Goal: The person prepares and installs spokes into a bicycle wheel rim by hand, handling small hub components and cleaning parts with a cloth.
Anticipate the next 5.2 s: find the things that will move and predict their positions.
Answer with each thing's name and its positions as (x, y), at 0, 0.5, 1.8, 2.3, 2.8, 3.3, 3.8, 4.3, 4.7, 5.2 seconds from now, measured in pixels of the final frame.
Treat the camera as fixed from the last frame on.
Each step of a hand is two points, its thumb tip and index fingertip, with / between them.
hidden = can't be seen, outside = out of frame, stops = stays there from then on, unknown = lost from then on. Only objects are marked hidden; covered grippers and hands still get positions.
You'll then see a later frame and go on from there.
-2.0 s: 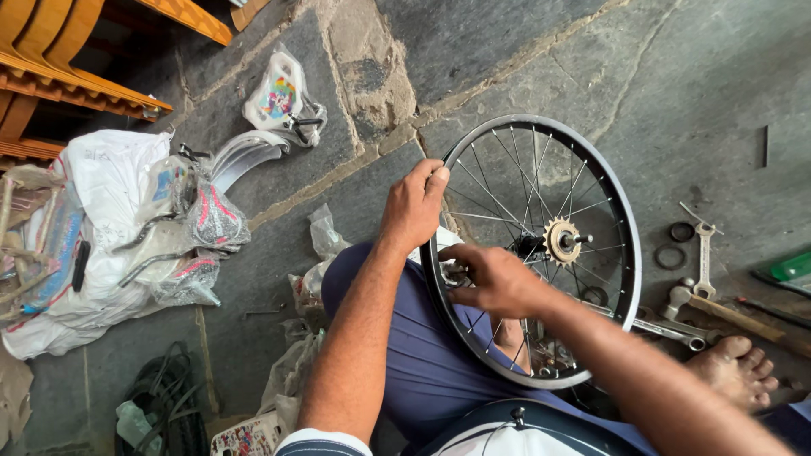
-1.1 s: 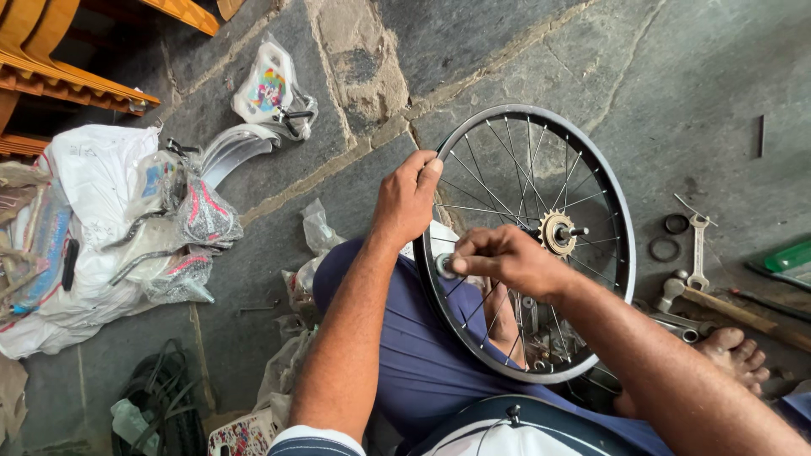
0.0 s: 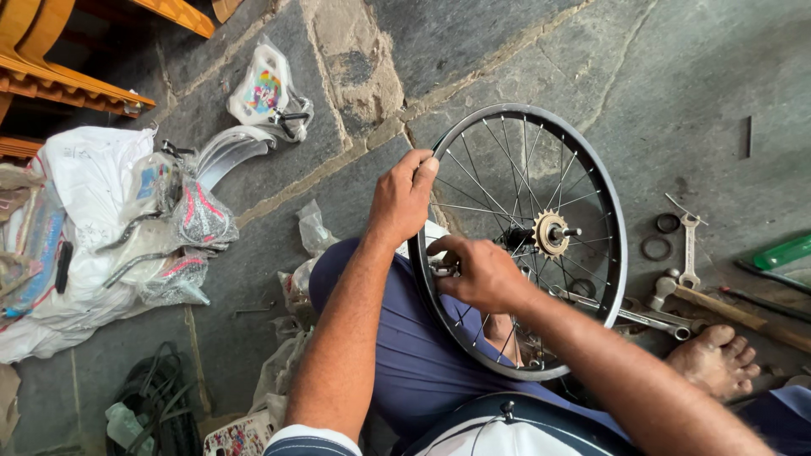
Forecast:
left hand: (433, 159)/(431, 154) (441, 158)/(433, 149) (420, 168)/(419, 165) stops

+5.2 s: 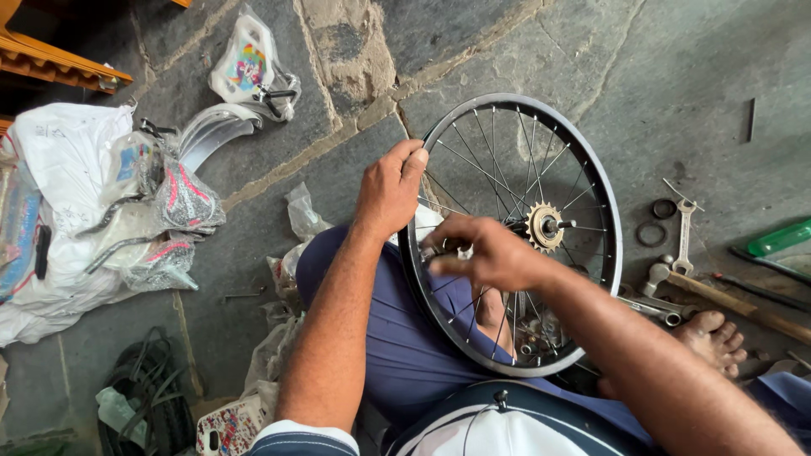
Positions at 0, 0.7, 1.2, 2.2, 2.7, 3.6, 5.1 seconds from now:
black spoked bicycle wheel: (513, 234) (513, 237) (514, 237) (539, 219) (499, 225) (489, 229) (491, 233)
small round metal spoke key: (442, 251) (434, 257) (444, 236) outside (458, 215) (429, 252) (431, 253)
left hand: (422, 152)/(421, 147) (424, 151)/(423, 145) (427, 158)/(420, 146) (500, 223)/(448, 142) (447, 246)/(421, 187) (427, 136)/(407, 93) (429, 135)/(410, 93)
right hand: (430, 275)/(423, 246) (432, 276)/(428, 237) (440, 237)/(439, 229) outside (458, 234)/(464, 215) (439, 267)/(436, 255) (439, 265)/(429, 255)

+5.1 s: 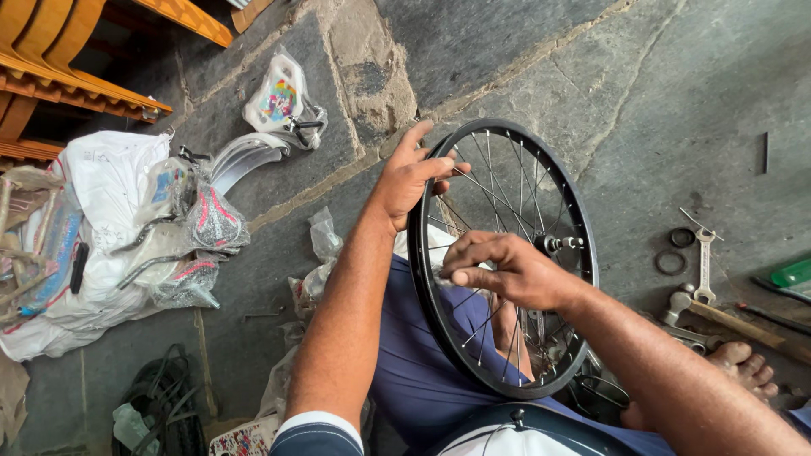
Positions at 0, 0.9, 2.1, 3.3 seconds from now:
black spoked bicycle wheel: (504, 257) (528, 243) (523, 246) (522, 246)
small round metal spoke key: (446, 274) (471, 254) (463, 268) (457, 267)
left hand: (446, 162)/(428, 124) (464, 175)/(458, 121) (463, 168)/(450, 126) (463, 167)/(449, 125)
right hand: (453, 285)/(444, 276) (470, 271)/(470, 253) (459, 286)/(470, 262) (453, 288)/(451, 254)

